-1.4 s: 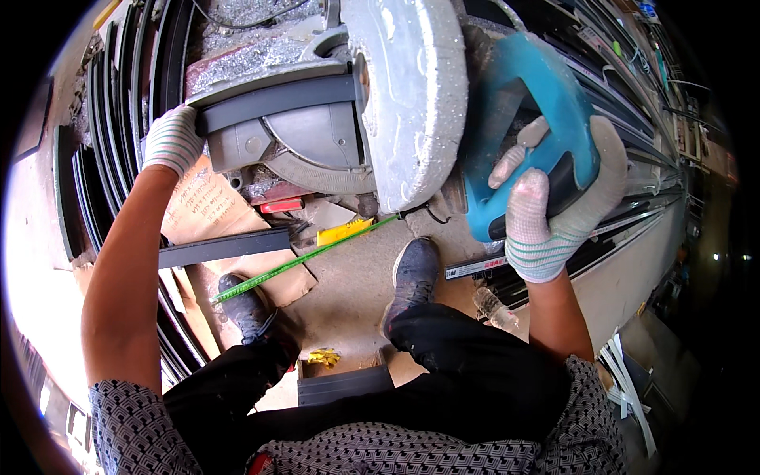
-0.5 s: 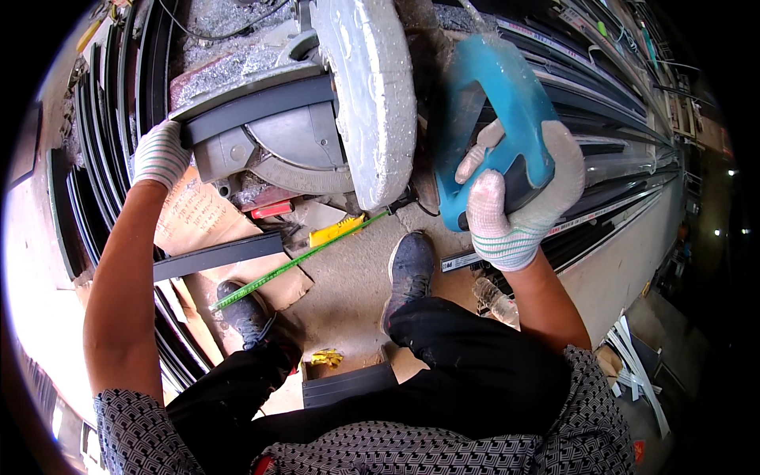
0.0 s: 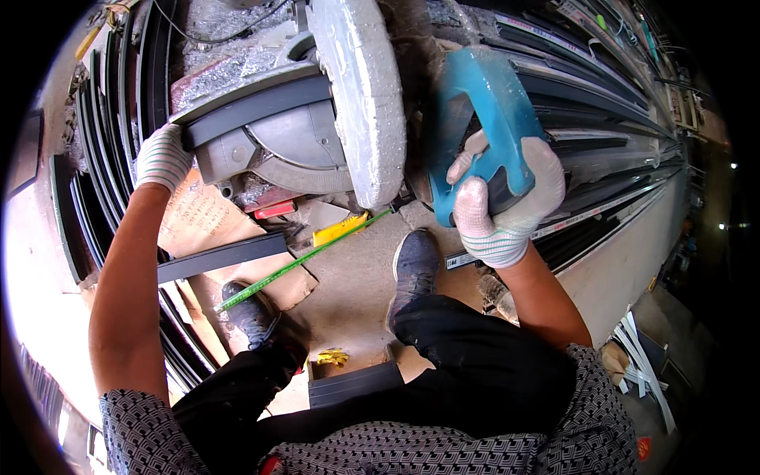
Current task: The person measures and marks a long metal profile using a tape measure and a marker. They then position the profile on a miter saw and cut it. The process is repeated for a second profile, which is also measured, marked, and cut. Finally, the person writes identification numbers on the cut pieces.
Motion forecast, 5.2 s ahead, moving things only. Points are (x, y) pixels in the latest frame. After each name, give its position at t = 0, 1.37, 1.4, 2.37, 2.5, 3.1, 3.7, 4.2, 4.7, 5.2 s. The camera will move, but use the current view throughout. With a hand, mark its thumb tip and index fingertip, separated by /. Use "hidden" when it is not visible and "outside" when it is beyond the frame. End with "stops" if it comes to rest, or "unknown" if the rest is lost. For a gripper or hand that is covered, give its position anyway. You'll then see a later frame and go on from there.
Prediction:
miter saw head with teal handle: (418, 109) hidden hidden hidden hidden hidden hidden hidden hidden outside
pair of dark aluminum profiles with printed film: (271, 102) (157, 257) (154, 263) (166, 306) (166, 303) (157, 306) (149, 301) (147, 301) (147, 299) (152, 289)
black tape measure with green blade: (404, 199) (404, 199) (404, 199) (393, 220) (397, 230) (404, 256) (410, 261) (411, 267) (407, 264) (417, 250)
white marker pen: hidden hidden hidden hidden hidden hidden (416, 195) (416, 195) (416, 195) (428, 185)
left hand: (186, 148)/(183, 133) (167, 358)/(137, 321) (169, 369)/(138, 328) (175, 383)/(140, 345) (174, 380)/(139, 342) (165, 378)/(140, 349) (156, 379)/(131, 344) (154, 378)/(129, 346) (157, 377)/(129, 345) (160, 372)/(127, 331)

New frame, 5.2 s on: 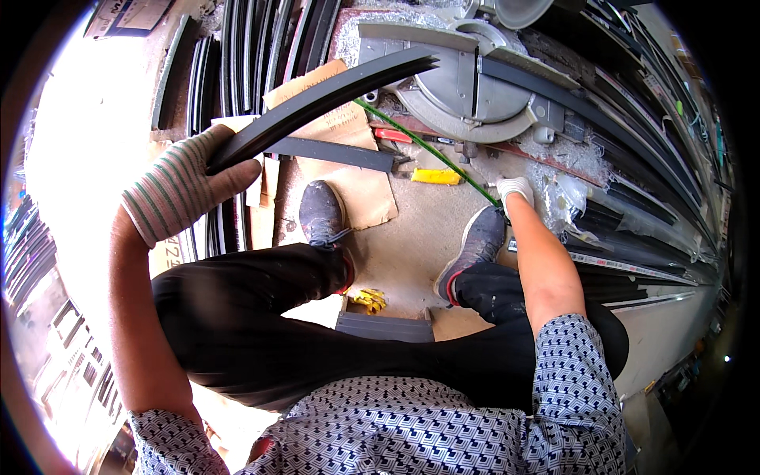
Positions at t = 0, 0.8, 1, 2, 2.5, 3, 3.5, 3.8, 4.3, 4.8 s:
pair of dark aluminum profiles with printed film: (306, 104) (321, 110) (309, 124) (509, 279) (544, 226) (552, 210) (551, 238) (538, 268) (541, 250) (531, 244)
white marker pen: (513, 178) (533, 172) (527, 163) (619, 225) (586, 214) (560, 207) (540, 201) (526, 204) (535, 173) (529, 191)
left hand: (263, 171)/(233, 141) (277, 173)/(258, 167) (282, 180)/(266, 180) (431, 387)/(448, 319) (500, 320)/(484, 317) (510, 311)/(472, 325) (509, 322)/(493, 311) (516, 337)/(503, 303) (513, 314)/(504, 285) (501, 297)/(481, 277)
right hand: (500, 178)/(514, 187) (528, 163)/(527, 167) (529, 158)/(527, 162) (591, 208)/(562, 187) (568, 204)/(558, 170) (537, 201)/(547, 176) (542, 185)/(532, 204) (494, 230)/(508, 181) (520, 172)/(518, 178) (509, 201)/(525, 175)

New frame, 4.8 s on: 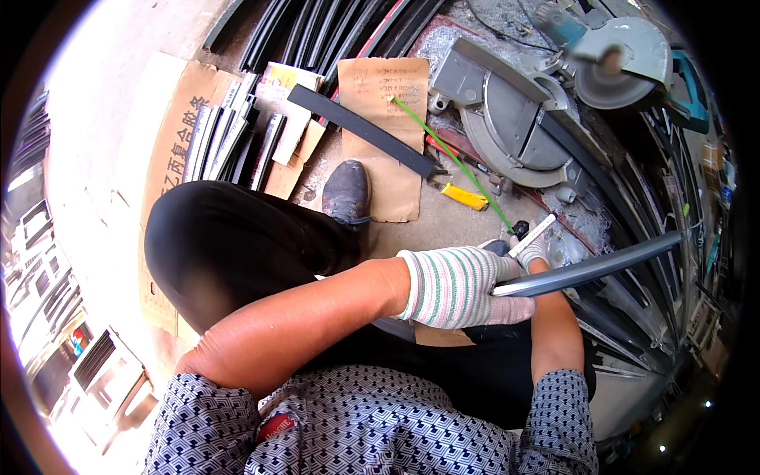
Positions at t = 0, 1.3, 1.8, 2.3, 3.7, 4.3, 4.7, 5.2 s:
pair of dark aluminum profiles with printed film: (558, 279) (603, 214) (409, 14) outside (332, 28) (348, 46) (331, 23) (227, 56)
black tape measure with green blade: (520, 229) (532, 240) (562, 282) (518, 323) (525, 336) (535, 341) (549, 293) (488, 269)
white marker pen: (532, 235) (559, 164) hidden hidden hidden hidden hidden hidden
left hand: (529, 315)/(505, 295) (575, 280)/(556, 271) (428, 76)/(484, 118) (380, 43)/(436, 72) (319, 18)/(425, 41) (327, 19)/(421, 40) (310, 12)/(409, 35) (147, 38)/outside
right hand: (511, 238)/(531, 220) (529, 244)/(548, 230) (530, 259)/(561, 229) (492, 291)/(515, 250) (482, 289)/(500, 246) (485, 286)/(504, 246) (505, 252)/(528, 219) (481, 263)/(483, 242)

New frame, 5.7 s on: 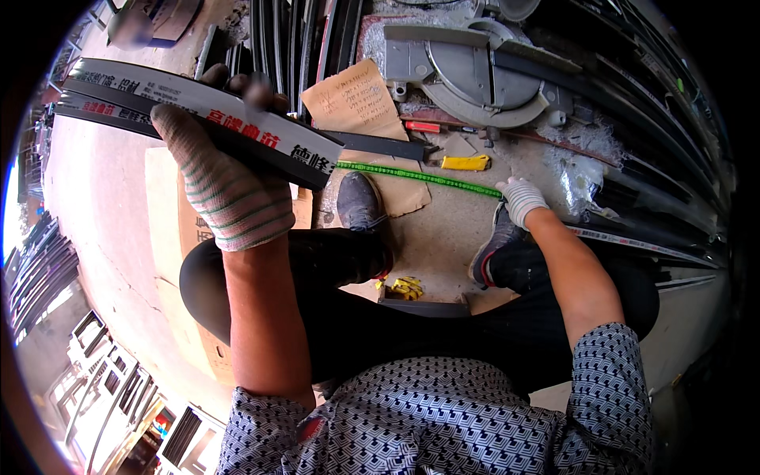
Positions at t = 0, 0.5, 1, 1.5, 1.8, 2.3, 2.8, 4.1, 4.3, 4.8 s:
pair of dark aluminum profiles with printed film: (199, 116) (296, 66) (475, 62) (480, 68) (496, 71) (386, 43) (370, 86) (363, 117) (359, 119) (357, 119)
black tape measure with green blade: (506, 197) (340, 193) stops
white marker pen: hidden hidden (529, 76) (612, 75) (665, 138) (641, 153) (597, 225) (508, 205) (505, 207) (509, 212)
left hand: (150, 118)/(224, 71) (249, 73)/(380, 69) (415, 149)/(520, 188) (405, 151)/(504, 226) (450, 128)/(517, 166) (510, 158)/(530, 138) (537, 195)/(530, 154) (498, 176)/(499, 136) (492, 173)/(491, 131) (495, 170)/(493, 126)
right hand: (511, 201)/(504, 189) (463, 151)/(467, 144) (515, 79)/(492, 118) (633, 58)/(599, 65) (695, 139)/(644, 91) (621, 156)/(608, 86) (554, 233)/(570, 147) (461, 195)/(463, 144) (452, 194)/(457, 143) (461, 191)/(457, 158)

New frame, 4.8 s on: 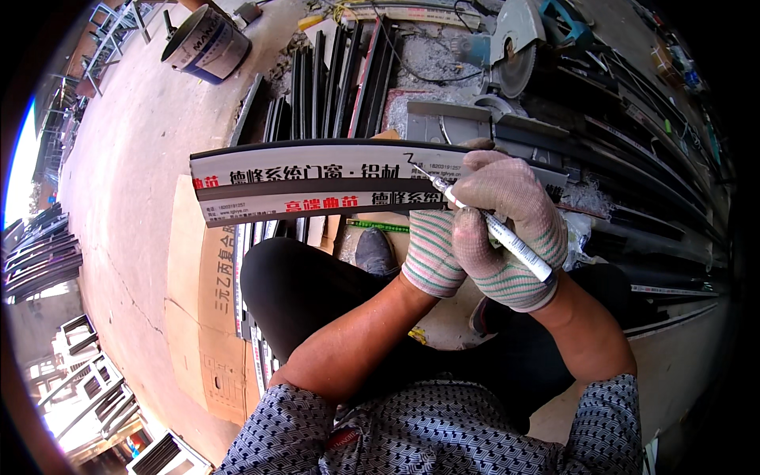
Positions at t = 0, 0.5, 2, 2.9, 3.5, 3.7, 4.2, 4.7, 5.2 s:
pair of dark aluminum profiles with printed film: (386, 178) (381, 177) (380, 176) (378, 175) (381, 173) (381, 174) (381, 171) (369, 173) (378, 158)
white marker pen: (489, 223) (495, 215) (503, 211) (502, 210) (503, 210) (502, 210) (484, 233) (516, 179) (532, 157)
left hand: (488, 220)/(488, 186) (483, 223)/(484, 190) (476, 204)/(473, 176) (471, 188)/(469, 163) (475, 187)/(470, 161) (475, 192)/(471, 160) (487, 211)/(486, 186) (489, 180)/(482, 166) (471, 167)/(473, 156)
right hand: (461, 214)/(459, 193) (467, 209)/(472, 181) (467, 208)/(471, 185) (470, 202)/(475, 181) (468, 205)/(474, 181) (469, 203)/(474, 179) (459, 234)/(459, 208) (479, 177)/(473, 132) (509, 127)/(507, 111)

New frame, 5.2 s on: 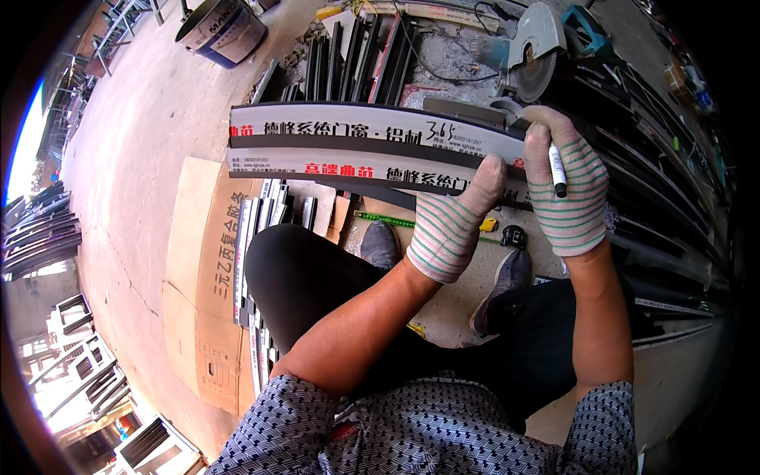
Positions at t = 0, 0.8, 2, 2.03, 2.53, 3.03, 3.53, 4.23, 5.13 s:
white marker pen: (555, 160) (580, 182) (466, 223) (465, 223) (466, 232) (477, 224) (471, 228) (483, 219) (487, 218)
right hand: (535, 129)/(533, 113) (574, 188)/(546, 117) (448, 219)/(447, 193) (449, 219)/(447, 193) (442, 235)/(440, 205) (459, 219)/(453, 196) (447, 228)/(444, 200) (467, 213)/(461, 190) (470, 213)/(465, 186)

